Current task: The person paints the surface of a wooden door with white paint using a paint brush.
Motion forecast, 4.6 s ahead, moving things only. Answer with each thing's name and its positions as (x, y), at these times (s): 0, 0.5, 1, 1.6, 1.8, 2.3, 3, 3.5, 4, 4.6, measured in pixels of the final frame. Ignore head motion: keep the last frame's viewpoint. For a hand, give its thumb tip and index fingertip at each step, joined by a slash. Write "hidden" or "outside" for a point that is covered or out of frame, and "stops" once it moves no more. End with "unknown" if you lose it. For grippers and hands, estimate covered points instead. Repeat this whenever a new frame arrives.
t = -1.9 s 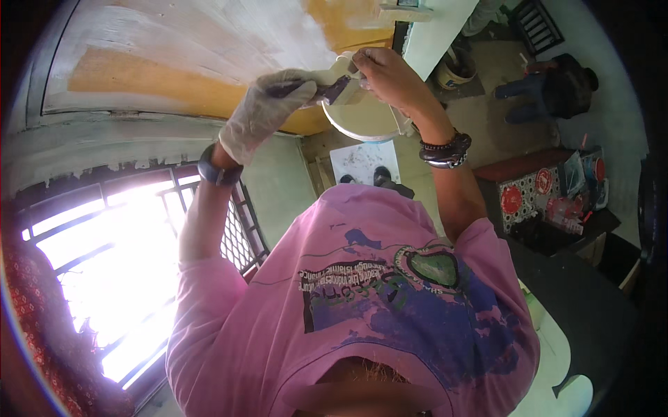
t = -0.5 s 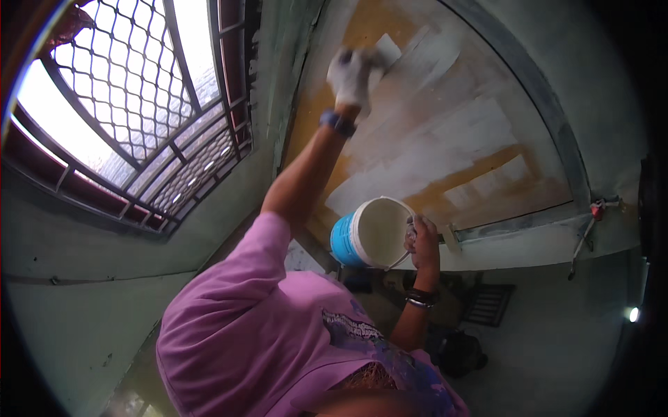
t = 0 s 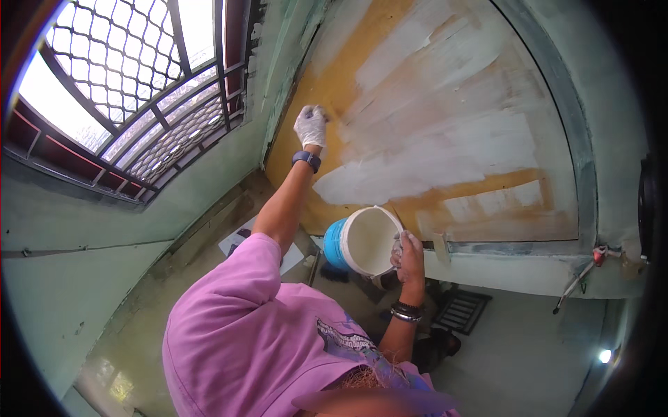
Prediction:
paint brush with purple handle: (325, 115) (382, 63) (365, 83) (380, 67) (359, 102) (335, 118) (326, 127) (321, 175) (354, 212) hidden
blue and white paint bucket: (364, 242) (367, 240) (366, 238) (365, 240) (365, 239) (357, 243) (349, 235) (351, 241) stops
left hand: (325, 103)/(329, 106) (368, 53)/(374, 58) (361, 68)/(363, 74) (356, 63)/(361, 66) (349, 82)/(350, 87) (324, 116)/(328, 117) (314, 127)/(318, 128) (287, 169)/(300, 172) (348, 223)/(353, 214) (354, 223)/(356, 213)
right hand: (405, 231)/(398, 237) (407, 226)/(399, 232) (402, 222)/(395, 228) (397, 224)/(389, 230) (396, 226)/(388, 231) (393, 233)/(389, 241) (390, 230)/(383, 237) (379, 226)/(370, 234) (377, 213)/(367, 219) (378, 213)/(365, 216)

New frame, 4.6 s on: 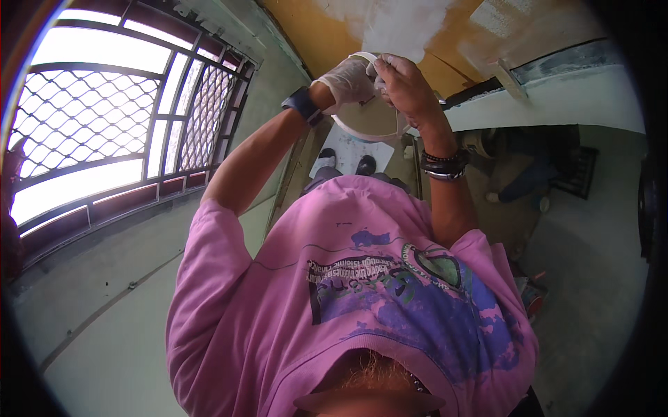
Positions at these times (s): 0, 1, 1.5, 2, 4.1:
paint brush with purple handle: hidden outside outside outside (266, 40)
blue and white paint bucket: (368, 107) (366, 94) (376, 90) (366, 88) (359, 94)
left hand: (378, 88)/(377, 77) outside outside outside (251, 47)/(257, 44)
right hand: (378, 61)/(372, 73) (399, 52)/(396, 65) (405, 48)/(402, 60) (398, 47)/(396, 58) (375, 76)/(374, 85)

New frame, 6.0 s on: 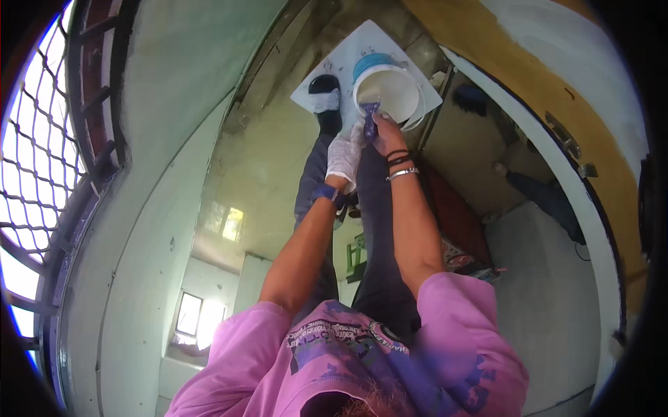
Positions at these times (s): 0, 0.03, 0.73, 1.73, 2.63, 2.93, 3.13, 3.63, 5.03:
paint brush with purple handle: (369, 111) (369, 111) (381, 119) (356, 145) (457, 154) (492, 171) (451, 132) (386, 102) (388, 96)
left hand: (363, 134)/(367, 130) (359, 130)/(363, 127) (353, 151)/(346, 113) (357, 164)/(349, 151) (413, 147)/(442, 103) (397, 157)/(450, 118) (365, 146)/(372, 127) (232, 192)/(233, 173) (247, 221)/(245, 211)
right hand: (376, 114)/(372, 112) (373, 111)/(368, 110) (365, 128)/(368, 137) (349, 188)/(358, 184) (434, 197)/(417, 195) (485, 197)/(450, 190) (451, 160)/(439, 157) (388, 111)/(390, 102) (391, 105)/(392, 98)

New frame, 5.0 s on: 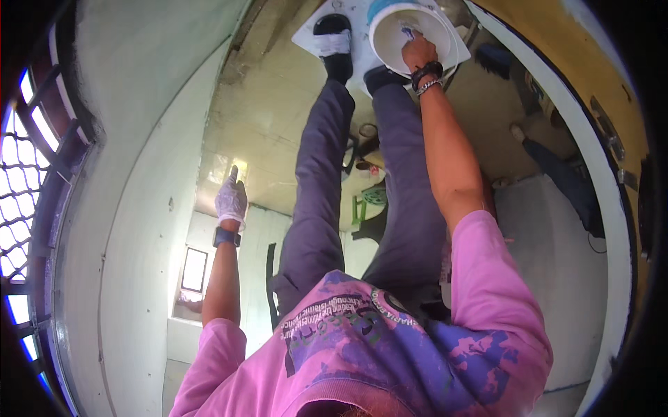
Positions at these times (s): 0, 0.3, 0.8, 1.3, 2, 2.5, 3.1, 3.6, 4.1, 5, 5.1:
left hand: (238, 183)/(236, 170) (242, 177)/(238, 162) (244, 181)/(239, 169) (241, 173)/(236, 160) outside unknown
right hand: (412, 44)/(413, 36) (413, 47)/(415, 37) (407, 40)/(407, 32) (408, 47)/(410, 39) outside unknown

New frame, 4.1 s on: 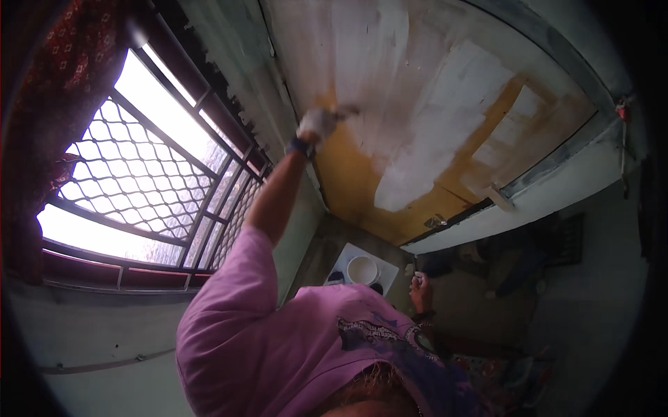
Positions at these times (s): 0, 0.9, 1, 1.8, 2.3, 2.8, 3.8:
paint brush with purple handle: (342, 113) (330, 59) (328, 52) (367, 64) (404, 31) (402, 14) (427, 115)
left hand: (335, 118)/(330, 121) (317, 49)/(326, 46) (324, 71)/(325, 68) (358, 81)/(361, 81) (394, 53)/(398, 51) (391, 38)/(399, 31) (416, 130)/(422, 120)
right hand: (414, 276)/(416, 272) (420, 289)/(421, 286) (417, 288)/(418, 285) (416, 279)/(417, 278) (416, 297)/(416, 299) (416, 301)/(418, 300) (426, 258)/(421, 253)

